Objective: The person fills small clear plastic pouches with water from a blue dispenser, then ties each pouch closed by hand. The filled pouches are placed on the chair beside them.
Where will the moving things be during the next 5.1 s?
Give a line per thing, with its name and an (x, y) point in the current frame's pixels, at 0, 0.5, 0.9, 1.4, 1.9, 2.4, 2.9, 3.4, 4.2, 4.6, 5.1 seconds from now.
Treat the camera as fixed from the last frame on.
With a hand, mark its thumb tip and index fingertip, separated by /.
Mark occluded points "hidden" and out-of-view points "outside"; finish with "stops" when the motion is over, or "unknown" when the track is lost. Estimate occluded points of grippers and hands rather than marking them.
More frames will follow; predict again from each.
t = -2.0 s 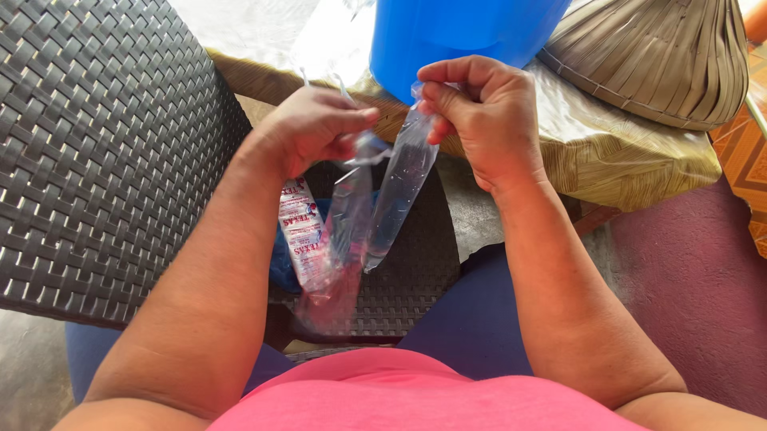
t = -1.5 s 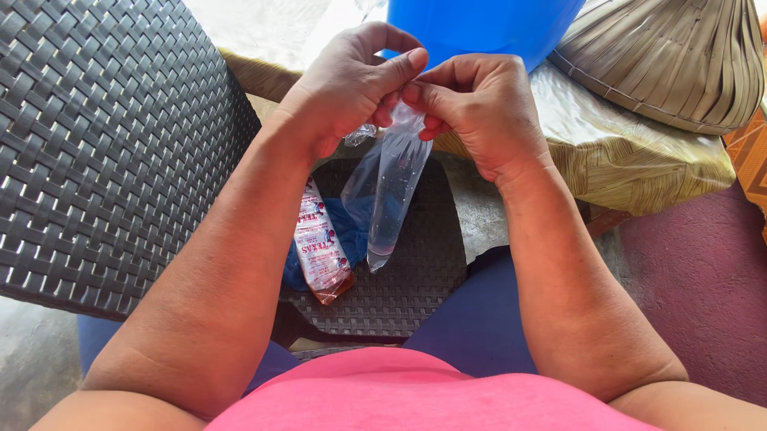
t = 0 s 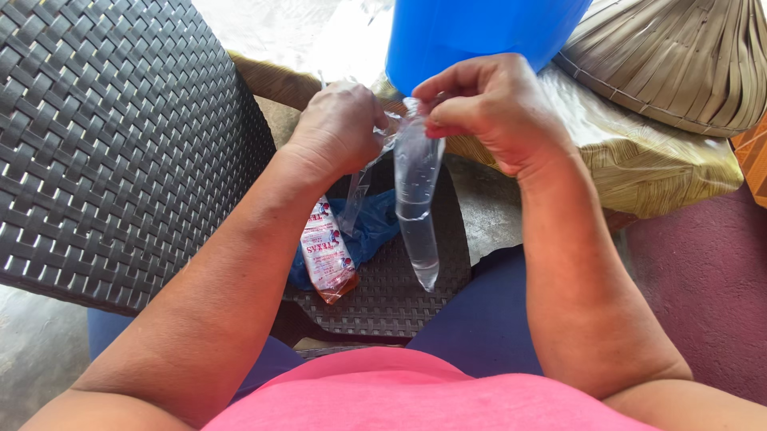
water-filled clear plastic pouch: (416, 198) (393, 209) (385, 215) (393, 213) (400, 213) (399, 215) (400, 216) (399, 216) (406, 219) (405, 219) (396, 219)
empty clear plastic pouch: (357, 189) (355, 198) (352, 201) (356, 194) (355, 192) (350, 193) (348, 197) (349, 201) (351, 209) (350, 208) (351, 218)
left hand: (380, 142)/(386, 128) (379, 151)/(399, 128) (399, 145)/(394, 137) (383, 151)/(387, 132) (376, 135)/(381, 130) (373, 142)/(384, 127) (387, 150)/(399, 126) (404, 149)/(421, 125) (401, 143)/(424, 127) (411, 150)/(407, 143) (406, 140)/(402, 138)
right hand: (430, 113)/(418, 92) (395, 133)/(402, 129) (400, 138)/(402, 130) (405, 155)/(411, 152) (412, 139)/(415, 137) (407, 141)/(411, 142) (397, 141)/(408, 144) (400, 141)/(409, 136) (415, 151)/(419, 148) (406, 159)/(424, 155) (416, 144)/(417, 145)

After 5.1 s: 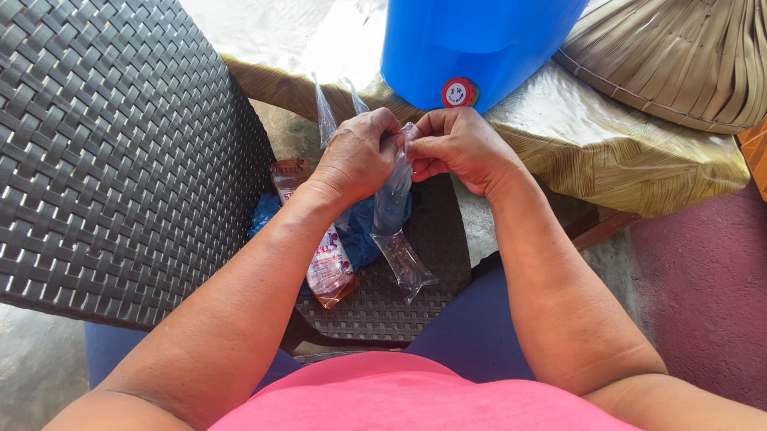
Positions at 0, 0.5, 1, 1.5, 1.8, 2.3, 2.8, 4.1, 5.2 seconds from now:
water-filled clear plastic pouch: (389, 218) (394, 218) (393, 219) (393, 213) (405, 224) (421, 224) stops
empty clear plastic pouch: (344, 218) (343, 219) (342, 221) (336, 167) (333, 167) (333, 167) (361, 179) (370, 185) (364, 183)
left hand: (398, 138)/(394, 136) (413, 158)/(405, 125) (419, 153)/(405, 134) (423, 210)/(399, 171) (428, 181)/(414, 164) (436, 170)/(429, 172) (440, 167)/(441, 173) (438, 161)/(446, 169) (435, 160)/(445, 175)
right hand: (408, 142)/(410, 143) (409, 132)/(412, 131) (409, 140)/(409, 142) (402, 130)/(406, 134) (387, 121)/(396, 125) (379, 126)/(392, 126) (382, 121)/(395, 123) stops

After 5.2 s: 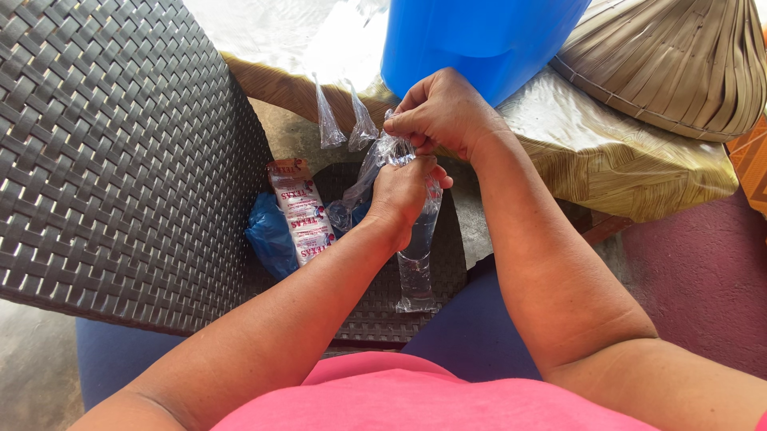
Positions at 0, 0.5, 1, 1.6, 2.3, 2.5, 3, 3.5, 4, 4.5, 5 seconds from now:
water-filled clear plastic pouch: (418, 227) (417, 227) (415, 225) (419, 227) (418, 227) (417, 227) (400, 225) (403, 221) (405, 196) (400, 177) (394, 173)
empty clear plastic pouch: (362, 182) (359, 184) (359, 182) (365, 185) (362, 184) (362, 182) (355, 183) (399, 136) (433, 125) (432, 129) (429, 135)
left hand: (432, 161)/(442, 176) (431, 162)/(438, 174) (443, 172)/(438, 176) (437, 170)/(443, 180) (434, 168)/(441, 178) (433, 168)/(438, 178) (425, 156)/(426, 173) (429, 149)/(428, 172) (439, 103)/(433, 127) (439, 79)/(449, 83) (422, 69)/(435, 85)
right hand: (385, 125)/(396, 124) (390, 120)/(400, 123) (395, 113)/(406, 117) (386, 135)/(396, 134) (383, 138)/(393, 137) (387, 134)/(397, 134) (408, 117)/(413, 119) (453, 76)/(454, 89) (465, 76)/(482, 74) (475, 83)/(464, 73) (461, 129)/(456, 122)

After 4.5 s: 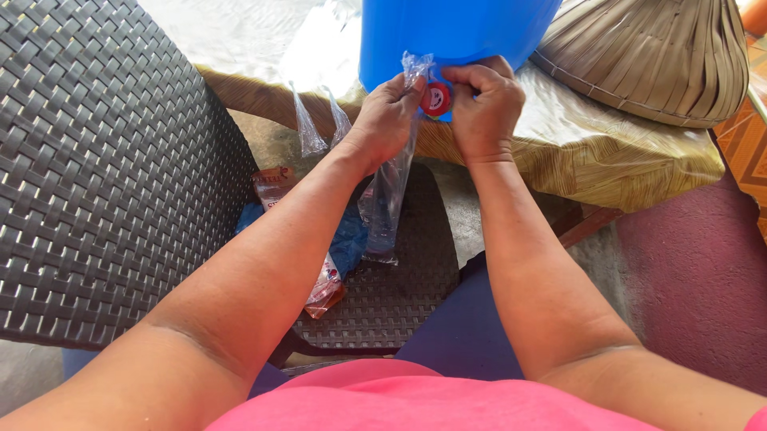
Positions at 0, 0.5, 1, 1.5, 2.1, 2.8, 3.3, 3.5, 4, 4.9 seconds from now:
water-filled clear plastic pouch: (388, 182) (382, 178) (376, 175) (385, 179) (393, 185) (389, 199) (368, 192) (362, 199) (356, 209) (357, 222)
left hand: (422, 80)/(433, 83) (404, 70)/(419, 86) (388, 75)/(399, 103) (414, 86)/(427, 122) (422, 143)/(438, 145) (411, 157)/(414, 174) (375, 121)/(381, 152) (383, 129)/(386, 145) (370, 178)/(368, 177) (377, 164)/(374, 161)
right hand: (459, 83)/(448, 73) (449, 129)/(443, 123) (475, 94)/(463, 100) (484, 68)/(490, 81) (405, 92)/(415, 95) (420, 85)/(430, 91) (419, 103)/(396, 72) (390, 144)/(334, 95) (388, 159)/(387, 170) (396, 204)/(382, 212)

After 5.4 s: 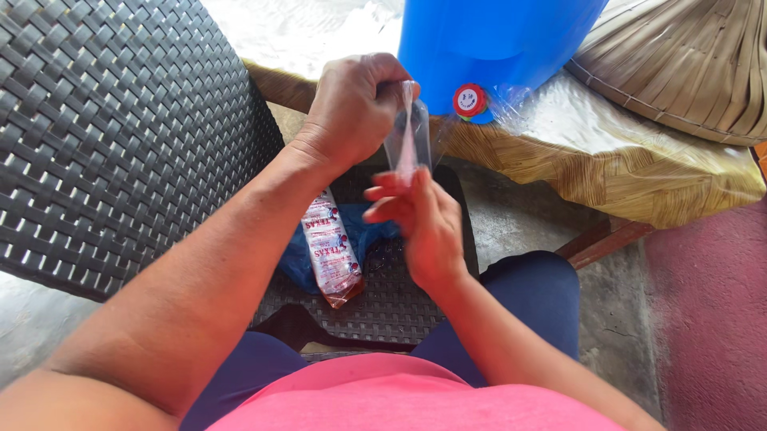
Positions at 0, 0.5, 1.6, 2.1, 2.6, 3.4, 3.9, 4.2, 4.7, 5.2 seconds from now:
water-filled clear plastic pouch: (407, 146) (394, 175) (407, 211) (401, 205) (385, 207) (364, 207) (363, 206) (356, 201) (457, 193) (415, 234)
left hand: (411, 82)/(414, 82) (397, 83)/(400, 77) (389, 81)/(394, 77) (386, 80)/(393, 75) (378, 79)/(384, 76) (391, 141)/(393, 141) (373, 181)/(378, 168) (379, 152)/(380, 149) (419, 111)/(421, 109) (342, 122)/(352, 113)
right hand: (422, 178)/(388, 181) (379, 167)/(400, 128) (406, 144)/(349, 186) (425, 146)/(353, 184) (405, 153)/(344, 181) (387, 145)/(379, 113) (407, 142)/(415, 163) (423, 187)/(412, 202) (393, 171)/(381, 168) (380, 157)/(379, 149)

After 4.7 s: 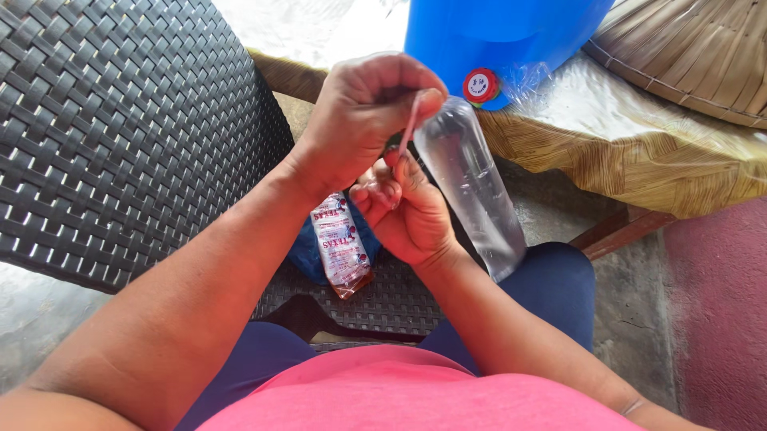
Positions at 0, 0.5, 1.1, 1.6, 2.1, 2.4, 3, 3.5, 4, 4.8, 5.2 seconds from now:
water-filled clear plastic pouch: (470, 186) (427, 227) (380, 192) (432, 162) (388, 216) (364, 176) (380, 219) (386, 232) stops
left hand: (433, 103)/(435, 101) (356, 115)/(365, 106) (401, 107)/(402, 111) (381, 97)/(384, 93) (356, 90)/(366, 85) (371, 139)/(374, 131) (376, 167)/(381, 168) (396, 168)/(395, 168) (387, 185)/(393, 180) (399, 178)/(395, 174) (393, 177)/(394, 179)
right hand: (406, 163)/(394, 160) (393, 150)/(392, 142) (405, 155)/(394, 177) (378, 148)/(370, 147) (412, 118)/(407, 113) (397, 144)/(391, 165) (382, 172)/(386, 165) (394, 178)/(405, 176) (400, 186)/(399, 184) (410, 179)/(409, 179) (399, 191)/(406, 187)

